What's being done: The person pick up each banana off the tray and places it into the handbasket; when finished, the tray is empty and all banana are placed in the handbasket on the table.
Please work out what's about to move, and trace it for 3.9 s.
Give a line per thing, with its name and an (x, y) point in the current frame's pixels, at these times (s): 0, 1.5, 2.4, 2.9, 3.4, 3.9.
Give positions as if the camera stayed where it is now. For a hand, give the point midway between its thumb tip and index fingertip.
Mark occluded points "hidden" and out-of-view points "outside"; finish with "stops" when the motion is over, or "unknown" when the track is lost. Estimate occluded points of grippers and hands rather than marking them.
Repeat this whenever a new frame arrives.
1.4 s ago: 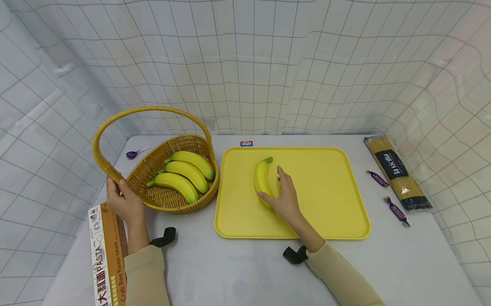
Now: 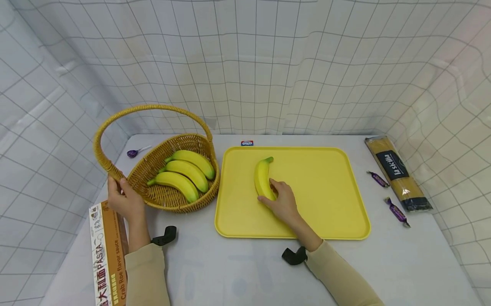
yellow banana with green stem: (262, 182) (242, 180) (176, 175) (160, 186) (162, 191) (161, 195)
right hand: (256, 188) (240, 190) (178, 182) (163, 190) (164, 195) (165, 197)

